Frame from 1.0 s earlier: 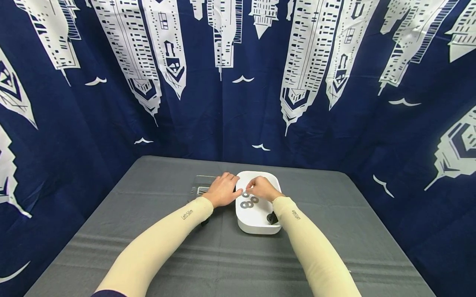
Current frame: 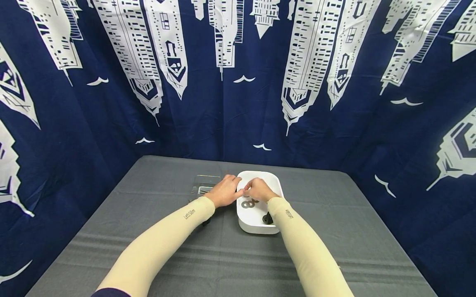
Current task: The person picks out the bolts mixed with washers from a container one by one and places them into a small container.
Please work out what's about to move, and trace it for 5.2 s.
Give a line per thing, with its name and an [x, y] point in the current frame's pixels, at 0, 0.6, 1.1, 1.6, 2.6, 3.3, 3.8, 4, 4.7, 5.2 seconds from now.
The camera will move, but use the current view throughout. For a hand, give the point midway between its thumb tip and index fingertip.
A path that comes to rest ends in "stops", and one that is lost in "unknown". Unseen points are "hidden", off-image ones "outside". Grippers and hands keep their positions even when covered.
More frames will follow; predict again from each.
small silver bolt: hidden hidden hidden hidden hidden [247, 187] [248, 182] [248, 180] [243, 177] [237, 175]
left hand: [247, 184] [247, 184] [246, 184] [246, 184] [246, 183] [246, 183] [244, 181] [242, 179] [231, 175] [223, 175]
right hand: [249, 193] [248, 193] [248, 193] [249, 193] [251, 193] [255, 188] [257, 184] [256, 183] [251, 179] [245, 178]

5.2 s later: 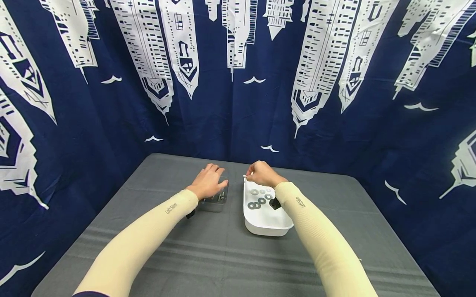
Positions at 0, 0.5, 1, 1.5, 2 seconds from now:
small silver bolt: [245, 176] [239, 175] [230, 176] [225, 176] [221, 177]
left hand: [231, 175] [225, 175] [219, 176] [213, 177] [212, 179]
right hand: [253, 179] [246, 178] [238, 178] [233, 179] [228, 179]

